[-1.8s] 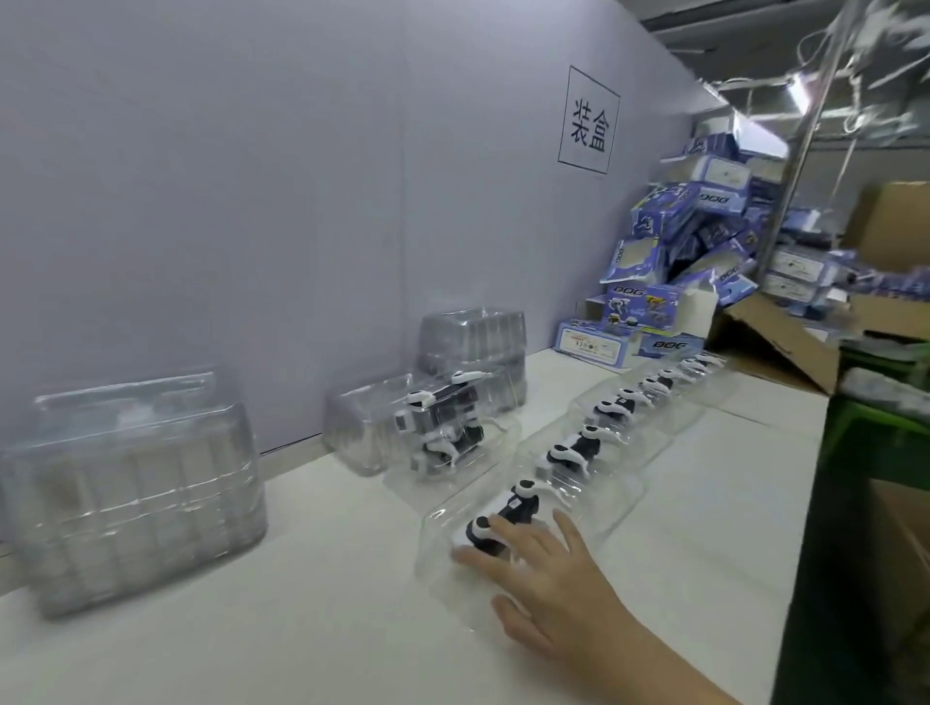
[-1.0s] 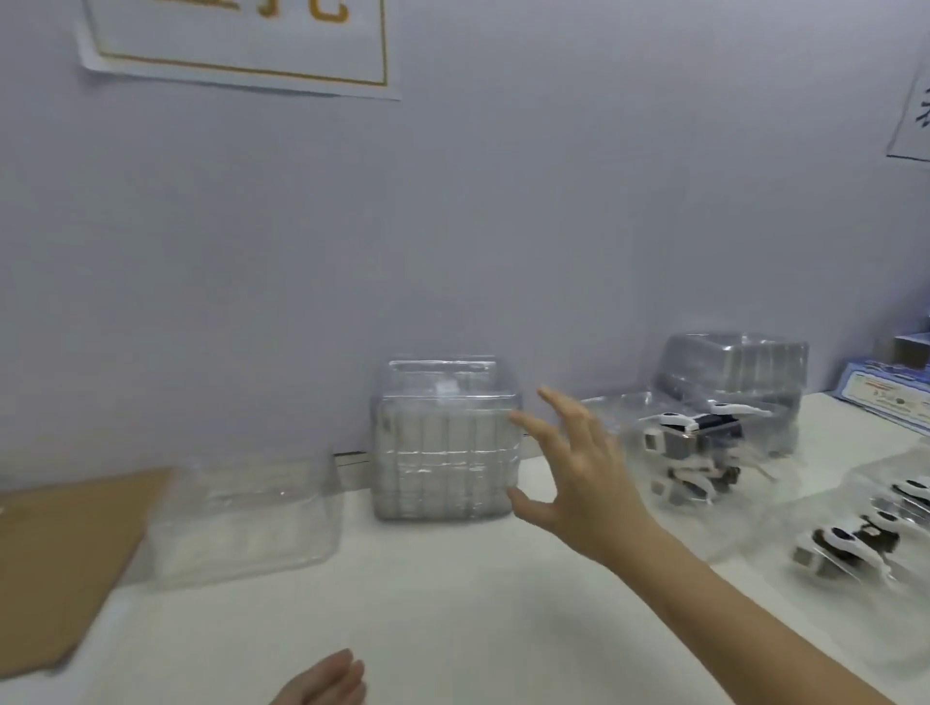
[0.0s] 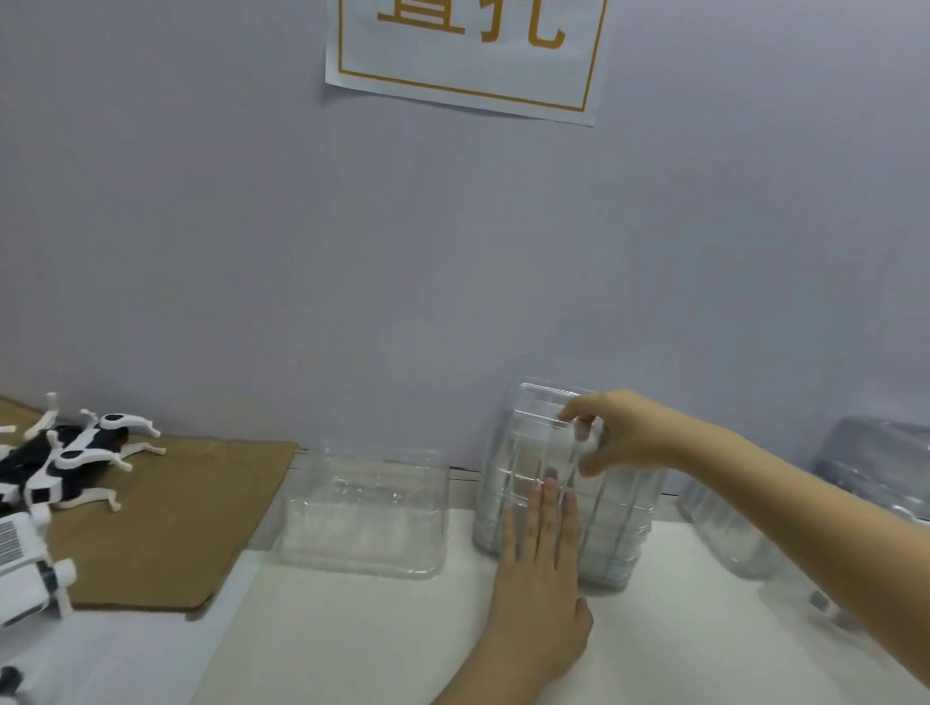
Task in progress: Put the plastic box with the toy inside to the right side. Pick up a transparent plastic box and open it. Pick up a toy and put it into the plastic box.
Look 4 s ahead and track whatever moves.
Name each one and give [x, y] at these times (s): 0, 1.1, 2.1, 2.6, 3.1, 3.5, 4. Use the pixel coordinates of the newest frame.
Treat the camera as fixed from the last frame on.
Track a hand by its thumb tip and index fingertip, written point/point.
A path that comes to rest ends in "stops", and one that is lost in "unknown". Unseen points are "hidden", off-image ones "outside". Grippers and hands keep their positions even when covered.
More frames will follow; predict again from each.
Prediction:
clear plastic tray: [578, 429] [587, 412] [486, 569] outside outside outside outside
black and white toy robot dog: [20, 570] [20, 570] [20, 570] [149, 591] [308, 617] [463, 642] [553, 569]
left hand: [580, 578]/[556, 477] [535, 443]/[536, 442] unknown
right hand: [579, 469]/[552, 421] [588, 415]/[560, 385] unknown

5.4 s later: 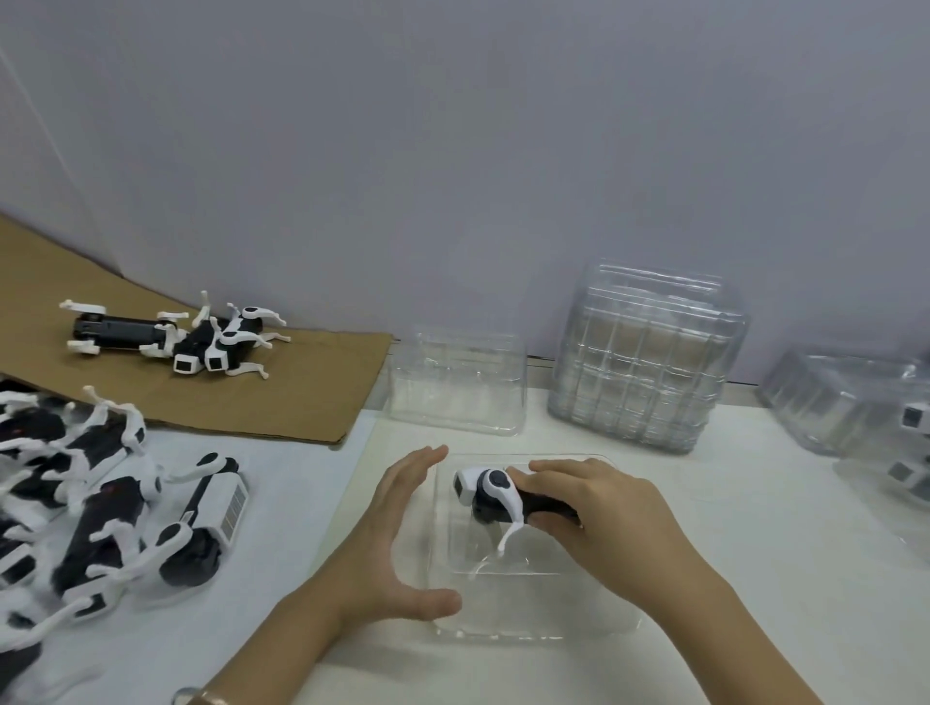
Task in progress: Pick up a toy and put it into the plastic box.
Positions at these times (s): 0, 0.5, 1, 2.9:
clear plastic tray: [530, 560] [527, 558] [539, 554] [491, 477]
black and white toy robot dog: [520, 501] [520, 505] [536, 520] [489, 462]
left hand: [464, 598]/[445, 449] [481, 596]/[464, 482] [485, 501]/[448, 422] [515, 490]/[480, 457]
right hand: [521, 503]/[493, 468] [531, 507]/[514, 484] [606, 473]/[612, 392] [536, 474]/[489, 487]

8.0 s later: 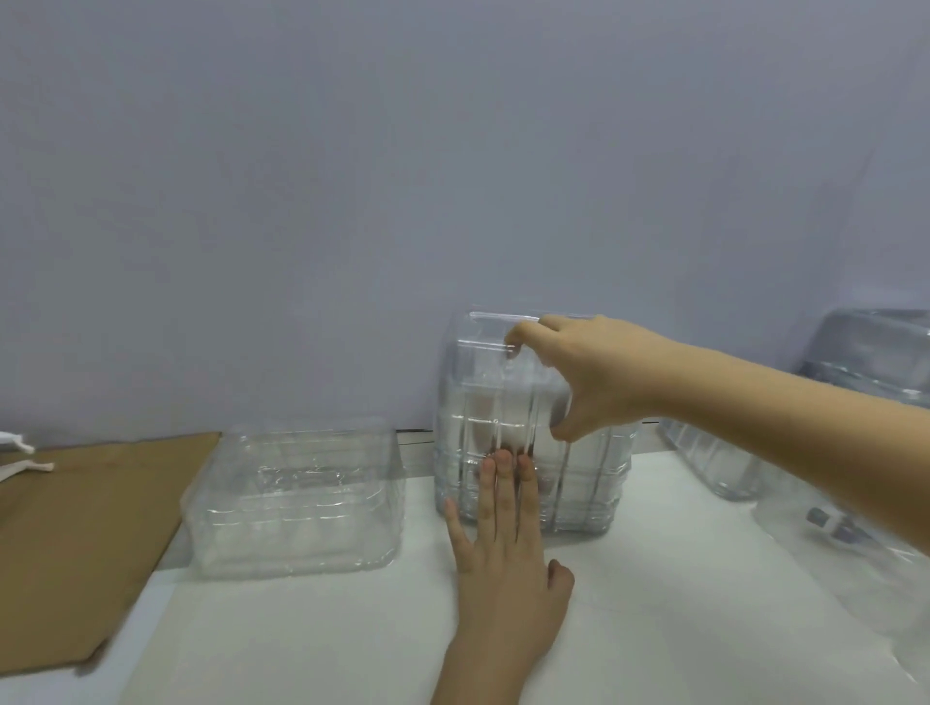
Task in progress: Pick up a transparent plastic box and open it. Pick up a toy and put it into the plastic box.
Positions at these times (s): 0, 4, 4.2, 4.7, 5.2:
clear plastic tray: [538, 371] outside outside outside outside
black and white toy robot dog: hidden hidden outside [609, 699] outside

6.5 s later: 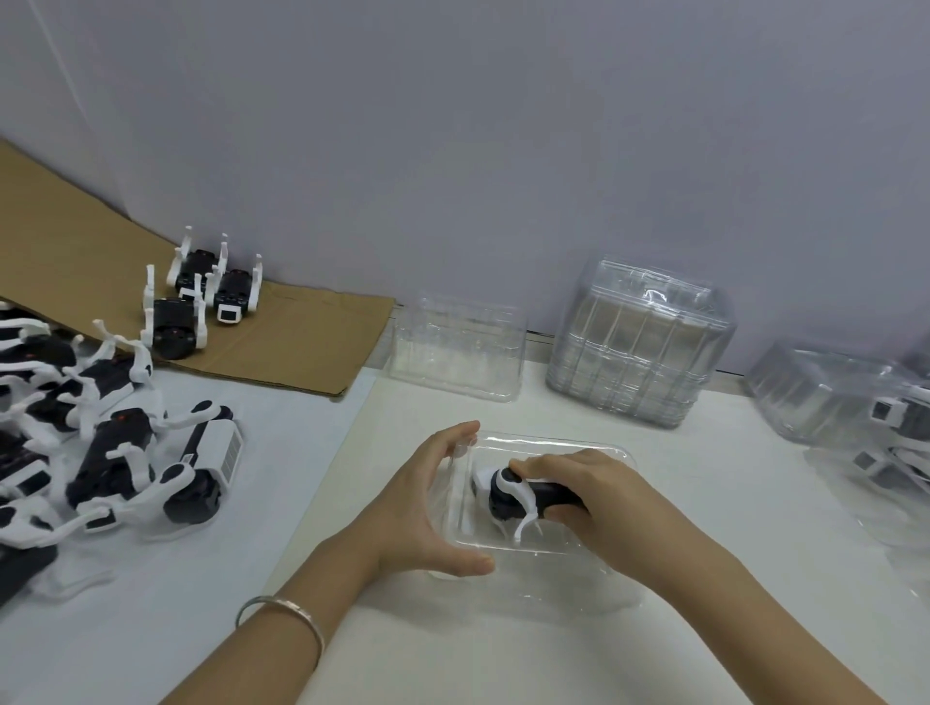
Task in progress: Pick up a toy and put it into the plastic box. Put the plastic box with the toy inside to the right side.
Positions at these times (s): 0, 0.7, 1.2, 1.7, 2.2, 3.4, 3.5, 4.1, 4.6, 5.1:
clear plastic tray: [541, 520] [535, 512] [536, 497] [549, 481] [543, 483] hidden hidden hidden outside hidden
black and white toy robot dog: [530, 497] [533, 488] [534, 475] [545, 458] [540, 458] hidden hidden hidden outside hidden
left hand: [495, 565]/[481, 423] [528, 519]/[449, 412] [510, 504]/[456, 395] [520, 503]/[459, 385] [510, 483]/[455, 387] unknown
right hand: [540, 499]/[505, 467] [585, 475]/[601, 418] [596, 494]/[612, 414] [603, 492]/[642, 408] [585, 490]/[640, 414] unknown

